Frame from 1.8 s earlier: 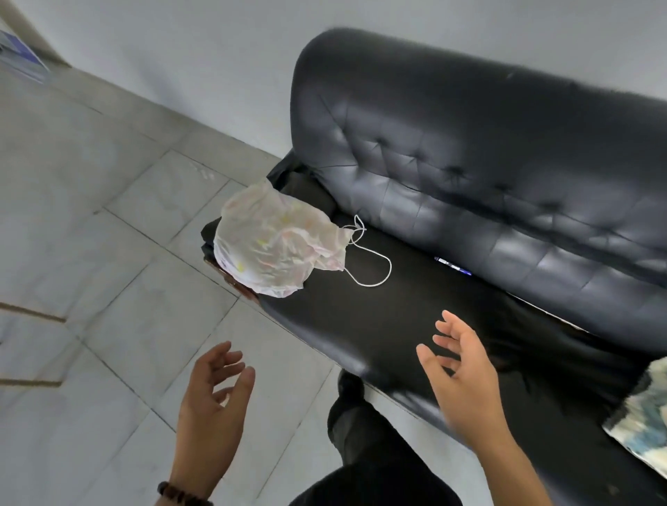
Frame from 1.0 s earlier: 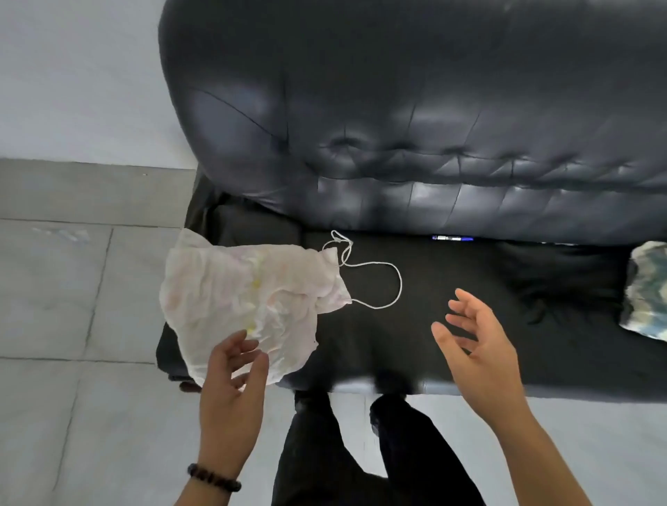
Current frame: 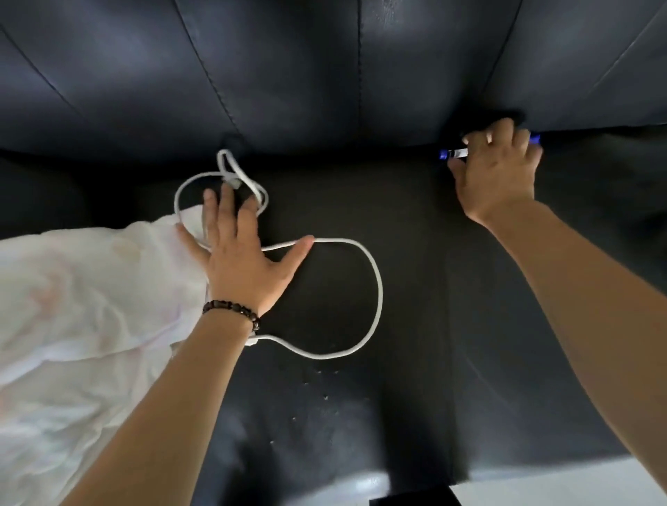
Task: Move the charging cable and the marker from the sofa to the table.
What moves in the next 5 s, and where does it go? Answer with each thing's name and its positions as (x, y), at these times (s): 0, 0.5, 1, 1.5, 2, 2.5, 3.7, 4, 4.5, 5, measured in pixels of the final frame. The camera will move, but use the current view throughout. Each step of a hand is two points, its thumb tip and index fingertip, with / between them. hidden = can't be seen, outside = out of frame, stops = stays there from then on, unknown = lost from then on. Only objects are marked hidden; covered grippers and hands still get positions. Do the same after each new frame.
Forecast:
white charging cable: (281, 246) (303, 263) outside hidden hidden hidden hidden hidden hidden hidden
blue-capped marker: (488, 147) (423, 256) outside hidden hidden hidden hidden hidden hidden hidden
left hand: (309, 239)/(257, 202) (297, 263)/(289, 258) unknown
right hand: (457, 160)/(478, 142) (425, 268)/(431, 256) outside unknown

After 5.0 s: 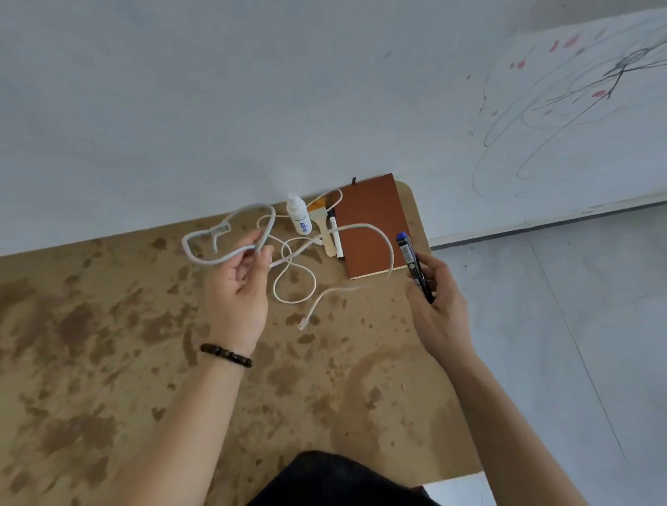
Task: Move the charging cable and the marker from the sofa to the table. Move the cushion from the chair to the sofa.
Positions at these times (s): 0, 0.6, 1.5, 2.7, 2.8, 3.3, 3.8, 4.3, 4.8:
white charging cable: (279, 256) (290, 268) (246, 302) hidden hidden hidden hidden hidden hidden
blue-capped marker: (415, 267) (345, 216) (309, 251) hidden hidden hidden hidden hidden hidden
left hand: (268, 249)/(268, 234) (289, 273)/(280, 274) (167, 424)/(165, 390) unknown
right hand: (409, 277)/(412, 254) (342, 241)/(344, 221) (359, 400)/(371, 362) outside outside unknown

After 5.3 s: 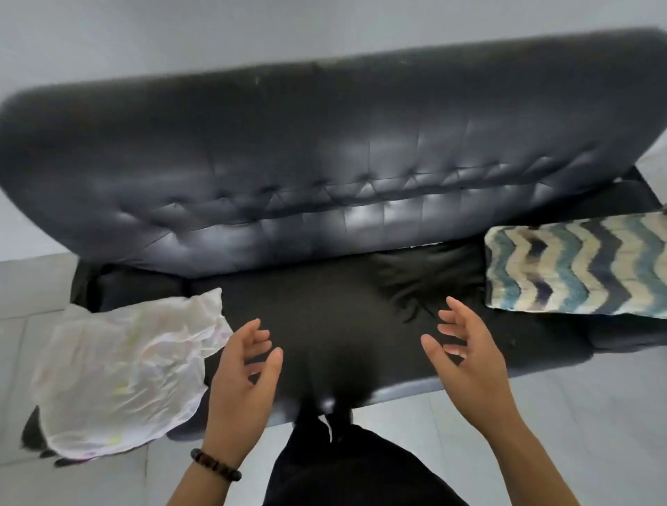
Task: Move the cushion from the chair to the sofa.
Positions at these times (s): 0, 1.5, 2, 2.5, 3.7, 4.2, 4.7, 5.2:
zigzag patterned cushion: (584, 266) (614, 275) (540, 230) (471, 237) (477, 235) (479, 243) (476, 240) (466, 240)
left hand: (282, 349)/(271, 319) (557, 274)/(551, 263) (504, 256)/(499, 252) (440, 245)/(410, 235) (458, 238)/(442, 218) (451, 237)/(438, 233) (425, 240)/(401, 240) (415, 240)/(404, 240)
right hand: (430, 339)/(450, 301) (618, 277)/(636, 273) (560, 262)/(573, 260) (503, 245)/(524, 229) (485, 236)/(499, 210) (506, 231)/(507, 226) (515, 239)/(538, 228) (503, 242)/(509, 237)

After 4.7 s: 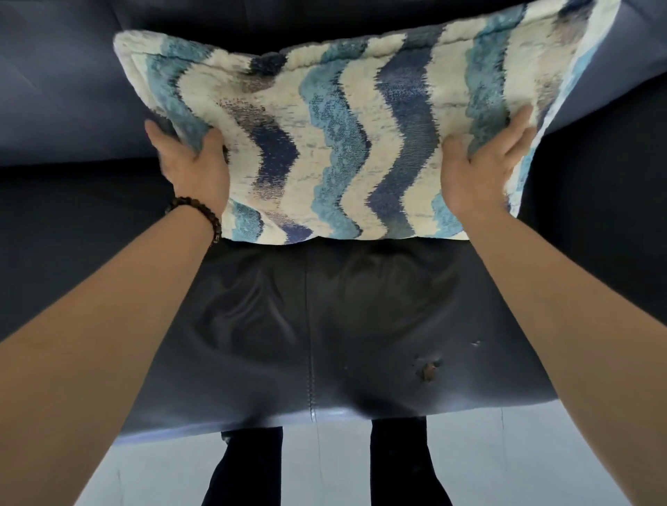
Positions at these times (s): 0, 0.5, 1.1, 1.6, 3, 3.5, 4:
zigzag patterned cushion: (360, 136) (340, 136) (374, 134) stops
left hand: (214, 129)/(166, 126) (186, 128)/(171, 128) unknown
right hand: (452, 139)/(520, 109) (426, 146)/(446, 133) unknown

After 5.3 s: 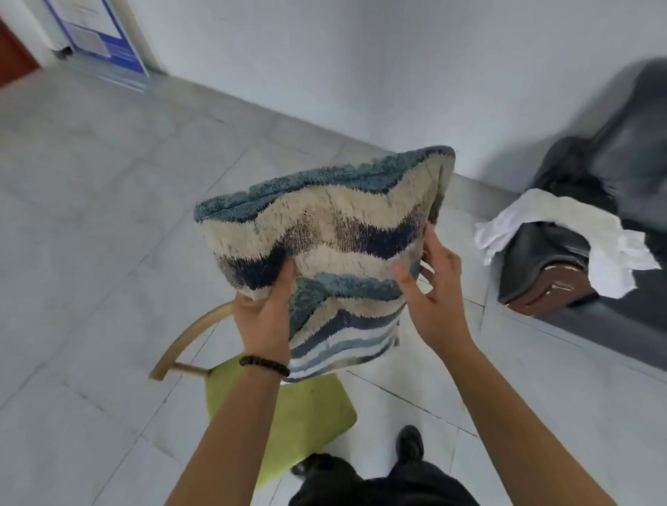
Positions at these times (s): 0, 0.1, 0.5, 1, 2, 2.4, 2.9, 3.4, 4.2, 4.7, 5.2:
zigzag patterned cushion: (333, 261) (377, 253) (627, 303) outside outside outside outside outside outside outside (645, 298)
left hand: (303, 261)/(278, 263) (365, 251)/(330, 265) outside/(631, 307) outside outside outside outside outside outside outside outside
right hand: (406, 267)/(436, 228) (470, 289)/(504, 249) outside outside outside outside outside outside outside outside outside

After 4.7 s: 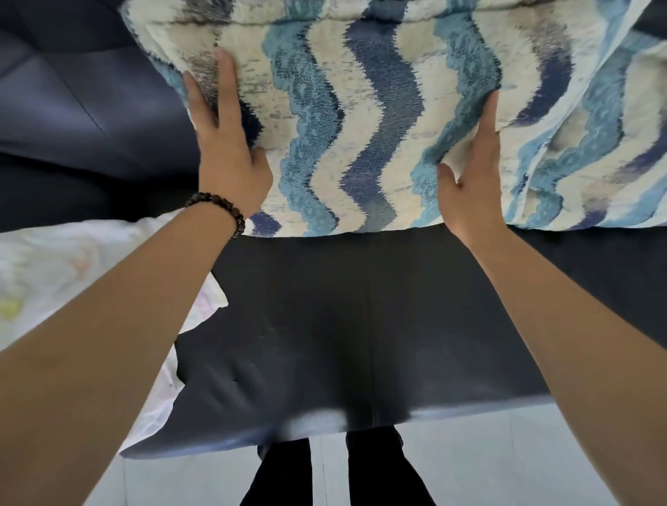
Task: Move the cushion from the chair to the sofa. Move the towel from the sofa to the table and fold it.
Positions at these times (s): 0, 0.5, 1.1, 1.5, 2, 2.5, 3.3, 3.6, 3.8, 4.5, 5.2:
zigzag patterned cushion: (365, 115) (423, 125) stops
white pastel-patterned towel: (78, 287) (78, 287) (99, 304) (102, 302) (132, 311) (180, 268) (242, 217) (208, 329) (73, 388) (204, 328) (190, 364)
left hand: (241, 154)/(216, 54) (205, 254)/(191, 222) outside (10, 412)/(27, 407) (129, 393)/(121, 421) unknown
right hand: (447, 166)/(495, 102) (381, 220)/(404, 170) (69, 403)/(58, 352) (144, 338)/(146, 332) (250, 340)/(255, 326) unknown

